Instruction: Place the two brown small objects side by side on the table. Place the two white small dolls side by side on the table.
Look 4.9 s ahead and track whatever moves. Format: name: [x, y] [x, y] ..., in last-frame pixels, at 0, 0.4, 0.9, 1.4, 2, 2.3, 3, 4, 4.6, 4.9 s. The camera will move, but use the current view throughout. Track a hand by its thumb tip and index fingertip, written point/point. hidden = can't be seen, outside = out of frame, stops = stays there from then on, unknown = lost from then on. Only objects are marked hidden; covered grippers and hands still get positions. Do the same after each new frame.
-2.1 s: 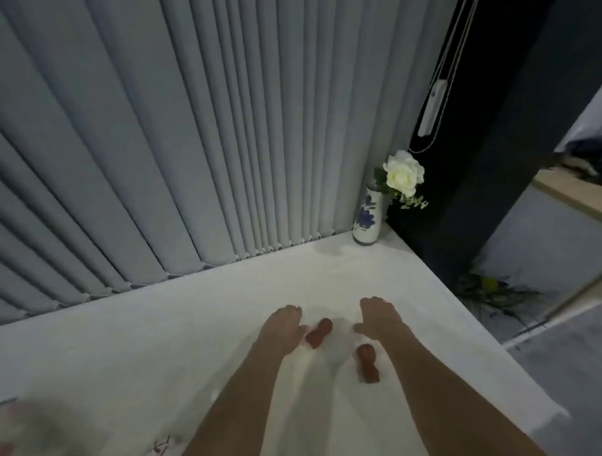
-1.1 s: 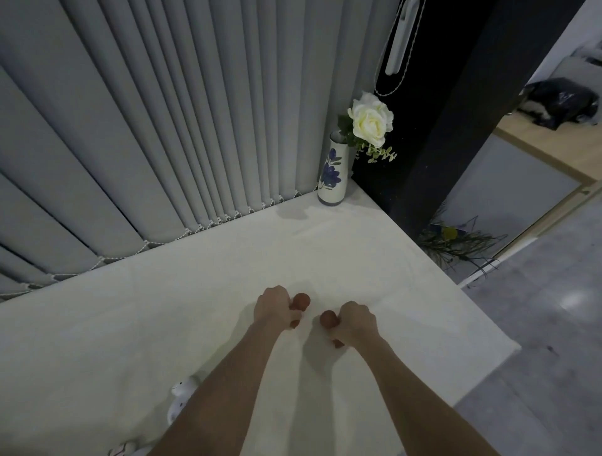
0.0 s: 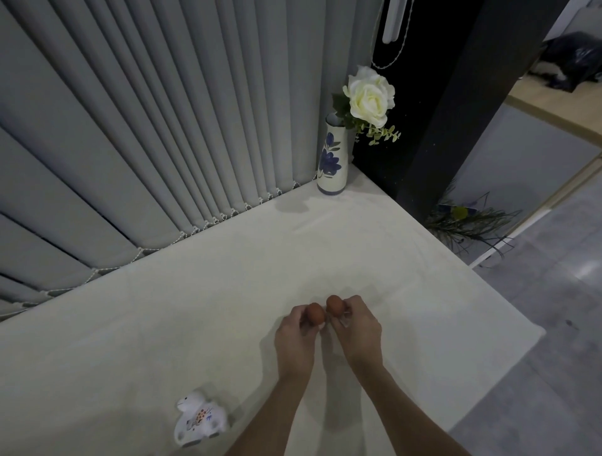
larger white doll with purple cord: outside outside outside outside outside outside outside [223, 367] [205, 387] [205, 387]
small white spotted doll: [199, 419] [199, 419] [199, 419] [199, 419] [186, 431] [183, 452] [250, 334] [270, 343] [278, 339] [278, 339]
left hand: [317, 320]/[318, 310] [314, 322]/[316, 312] [295, 339]/[275, 304] [161, 379]/[138, 373] outside outside outside [230, 387]/[219, 346] [201, 387]/[157, 328] [42, 425]/outside
right hand: [332, 313]/[338, 312] [332, 316]/[338, 308] [351, 321]/[359, 285] [230, 329]/[225, 300] [176, 442]/[196, 403] outside/[194, 438] [254, 353]/[246, 331] [280, 340]/[263, 328] [235, 337]/[211, 294] [102, 378]/[92, 343]

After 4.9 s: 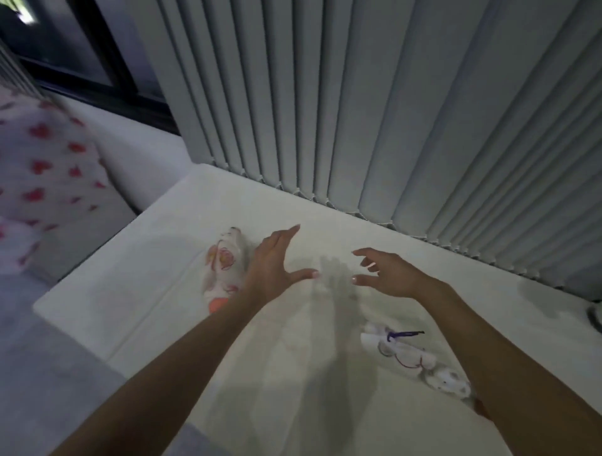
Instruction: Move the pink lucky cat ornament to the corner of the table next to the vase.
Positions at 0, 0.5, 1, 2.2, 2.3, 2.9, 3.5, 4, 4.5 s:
pink lucky cat ornament: [225, 270] [226, 273] [249, 254] [334, 307] [333, 308] [326, 293] [490, 233] [578, 280] [590, 282]
left hand: [318, 272]/[296, 226] [209, 259]/[213, 277] [243, 255]/[242, 259] [328, 350]/[320, 294] [325, 350]/[320, 296] [309, 334]/[315, 294] [466, 273]/[477, 235] [561, 306]/[564, 279] [570, 306]/[573, 278]
right hand: [349, 280]/[351, 255] [231, 267]/[235, 282] [248, 263]/[257, 256] [332, 342]/[346, 299] [330, 342]/[345, 301] [326, 322]/[343, 281] [483, 274]/[517, 228] [564, 304]/[600, 273] [574, 306]/outside

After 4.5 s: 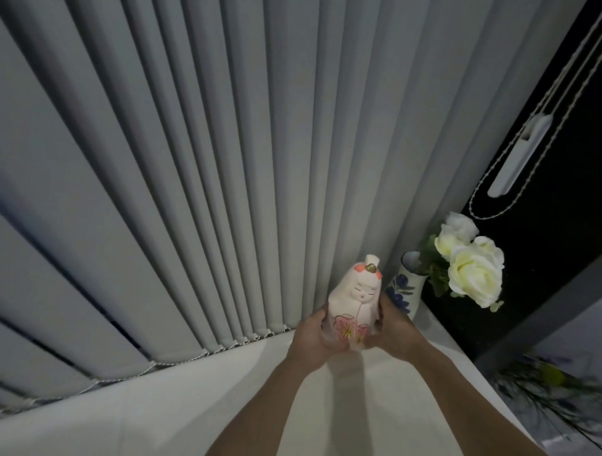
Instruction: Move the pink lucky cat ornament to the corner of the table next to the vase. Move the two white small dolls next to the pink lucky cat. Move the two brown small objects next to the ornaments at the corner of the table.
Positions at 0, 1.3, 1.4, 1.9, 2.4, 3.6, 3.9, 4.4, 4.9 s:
larger white doll with purple cord: hidden outside outside outside [284, 397] [305, 350] stops
small white spotted doll: hidden outside outside outside [339, 403] [344, 369] [350, 374] stops
left hand: [353, 350]/[342, 314] outside outside outside [272, 424]/[288, 380] [289, 370]/[312, 322] [283, 391]/[301, 324] outside outside
right hand: [357, 342]/[363, 296] outside outside outside [344, 413]/[341, 391] [344, 379]/[347, 357] [360, 397]/[365, 371] outside outside

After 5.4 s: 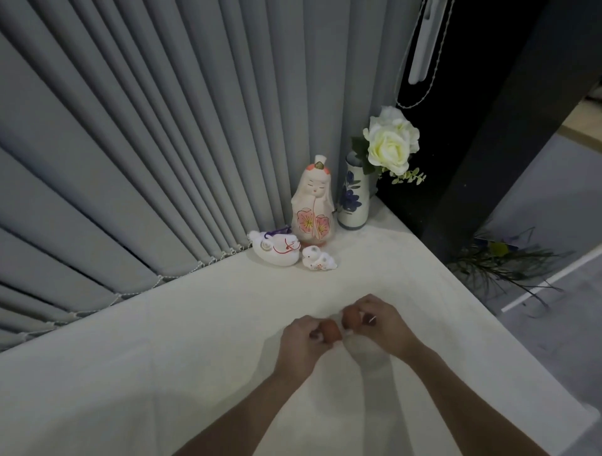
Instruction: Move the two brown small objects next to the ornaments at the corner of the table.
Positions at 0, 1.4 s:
small brown figurine: [329, 331] [359, 238]
small brown figurine: [352, 318] [381, 238]
left hand: [335, 343]/[330, 336] [350, 243]/[350, 229]
right hand: [358, 331]/[353, 320] [377, 253]/[379, 250]

